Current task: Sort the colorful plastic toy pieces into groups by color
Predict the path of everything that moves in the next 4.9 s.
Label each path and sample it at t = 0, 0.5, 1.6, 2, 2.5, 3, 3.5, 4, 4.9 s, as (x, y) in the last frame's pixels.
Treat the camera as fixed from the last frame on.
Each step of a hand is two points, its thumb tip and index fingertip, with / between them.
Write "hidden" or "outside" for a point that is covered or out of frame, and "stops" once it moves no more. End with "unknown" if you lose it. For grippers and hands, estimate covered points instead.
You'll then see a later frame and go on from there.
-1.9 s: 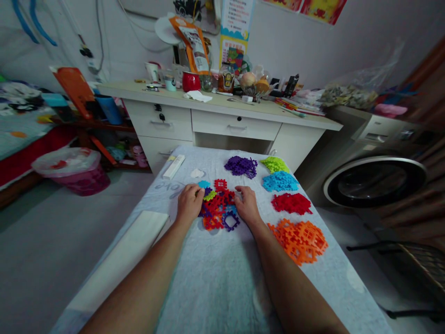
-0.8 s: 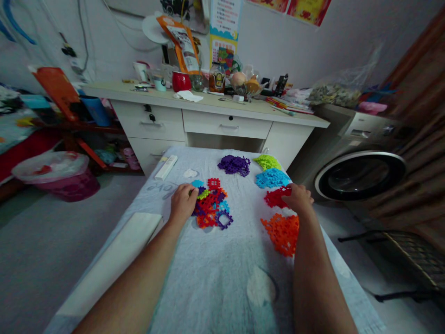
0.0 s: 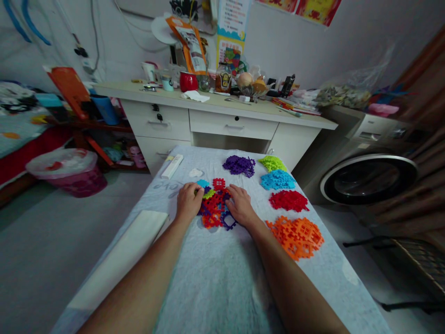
red toothed piece: (220, 199) (217, 198) (283, 188) hidden hidden hidden hidden hidden hidden
red square lattice piece: (219, 184) (219, 184) (219, 184) (219, 184) (219, 184) (218, 184) (230, 185) (281, 195) hidden
right hand: (227, 201)/(224, 188) (222, 201)/(219, 192) (285, 186)/(283, 185) (298, 191)/(299, 189) (228, 189)/(225, 185) (218, 188)/(220, 177) (229, 190)/(230, 183) (278, 199)/(275, 190) (225, 218)/(226, 201)

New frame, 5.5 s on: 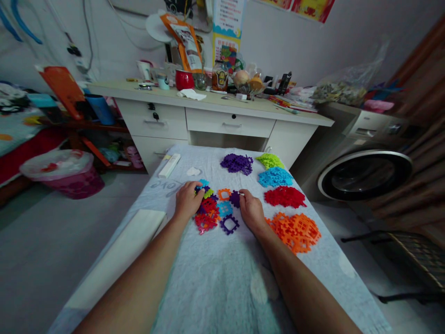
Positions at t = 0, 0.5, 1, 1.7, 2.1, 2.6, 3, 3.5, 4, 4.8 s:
purple solid square piece: (235, 199) (237, 197) (235, 165) (234, 163) hidden hidden hidden hidden hidden hidden
orange square frame piece: (225, 195) (225, 195) (225, 195) (225, 195) (223, 194) (228, 191) (262, 197) (308, 222) hidden hidden
purple square frame piece: (229, 225) (229, 225) (229, 225) (229, 225) (229, 225) (229, 225) (229, 225) (229, 225) (229, 225) (232, 215)
right hand: (241, 196)/(238, 192) (236, 203)/(239, 193) (237, 170)/(237, 163) (234, 167)/(232, 162) (225, 200)/(224, 194) (230, 198)/(229, 190) (265, 204)/(261, 193) (304, 227)/(299, 214) (267, 217)/(263, 203) (236, 221)/(230, 221)

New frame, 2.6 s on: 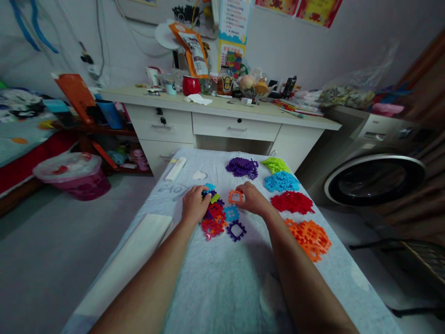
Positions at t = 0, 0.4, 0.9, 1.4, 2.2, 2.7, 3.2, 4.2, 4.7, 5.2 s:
orange square frame piece: (236, 197) (270, 203) (317, 229) hidden hidden hidden hidden hidden hidden hidden
purple square frame piece: (236, 230) (236, 230) (236, 230) (236, 230) (239, 221) (244, 219) (243, 218) (235, 167) hidden hidden
right hand: (236, 203)/(236, 194) (273, 210)/(268, 199) (314, 235)/(308, 221) (275, 224)/(271, 209) (243, 227)/(238, 227) (241, 229)/(243, 210) (242, 225)/(246, 217) (236, 173)/(234, 166) (231, 199)/(229, 191) (237, 225)/(234, 220)

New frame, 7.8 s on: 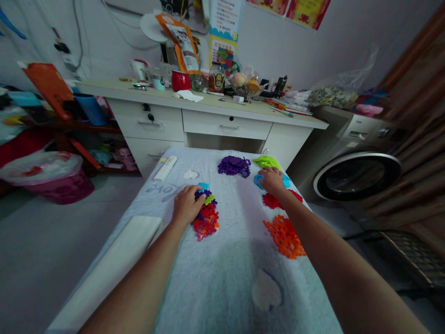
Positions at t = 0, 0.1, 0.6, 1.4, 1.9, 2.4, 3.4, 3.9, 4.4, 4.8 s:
light blue gear piece: (203, 186) (203, 186) (219, 195) (222, 195) (252, 173) (259, 172) (271, 170) hidden hidden hidden
left hand: (203, 195)/(203, 190) (204, 195)/(203, 190) (210, 203)/(215, 197) (196, 190)/(201, 190) (204, 193)/(206, 193) stops
right hand: (260, 179)/(257, 174) (254, 179)/(252, 173) (219, 198)/(220, 186) (224, 202)/(221, 191) (252, 178)/(253, 170) unknown

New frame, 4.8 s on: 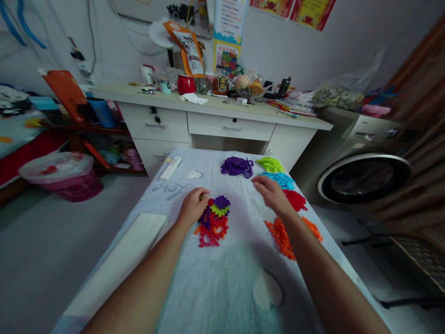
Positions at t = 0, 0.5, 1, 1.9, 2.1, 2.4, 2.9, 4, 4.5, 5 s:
purple gear piece: (222, 201) (222, 201) (225, 201) (232, 202) (235, 188) (241, 173) (236, 172) hidden hidden hidden
lime green solid gear: (220, 210) (220, 210) (220, 210) (220, 210) (220, 210) (220, 210) (220, 210) (219, 212) (218, 211) (226, 182)
left hand: (207, 196)/(209, 194) (207, 195)/(209, 194) (207, 196)/(209, 195) (207, 196)/(209, 195) (207, 196)/(209, 194) (206, 195)/(209, 194) (206, 194)/(209, 193) (193, 186)/(198, 186) stops
right hand: (254, 183)/(250, 183) (216, 232)/(218, 208) (228, 215)/(225, 210) (239, 204)/(238, 196) (240, 190)/(241, 185) (244, 174)/(246, 173) (238, 175)/(239, 173) (215, 215)/(218, 207) (217, 211)/(216, 205) (227, 177)/(228, 176)

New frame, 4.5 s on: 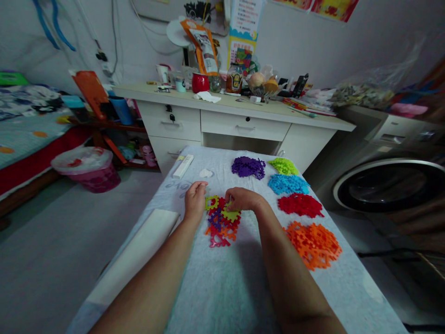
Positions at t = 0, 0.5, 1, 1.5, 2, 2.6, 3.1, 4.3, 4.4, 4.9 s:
lime green solid gear: (231, 212) (241, 183) (277, 162) (274, 163) (275, 163) hidden hidden hidden hidden hidden
lime green ring gear: (212, 203) (212, 203) (212, 203) (212, 203) (212, 203) (212, 203) (211, 202) (276, 163) (282, 163) hidden
left hand: (204, 184)/(207, 184) (205, 185)/(208, 185) (207, 185)/(210, 185) (208, 185)/(210, 185) (209, 185)/(211, 185) (207, 185)/(210, 186) (192, 179)/(203, 182) (205, 181)/(210, 185) stops
right hand: (229, 212)/(228, 206) (241, 178)/(242, 177) (281, 162)/(279, 160) (278, 166)/(273, 164) (282, 164)/(276, 163) (280, 163)/(274, 161) (215, 209)/(212, 193) (279, 160)/(279, 164) (282, 158)/(283, 160) unknown

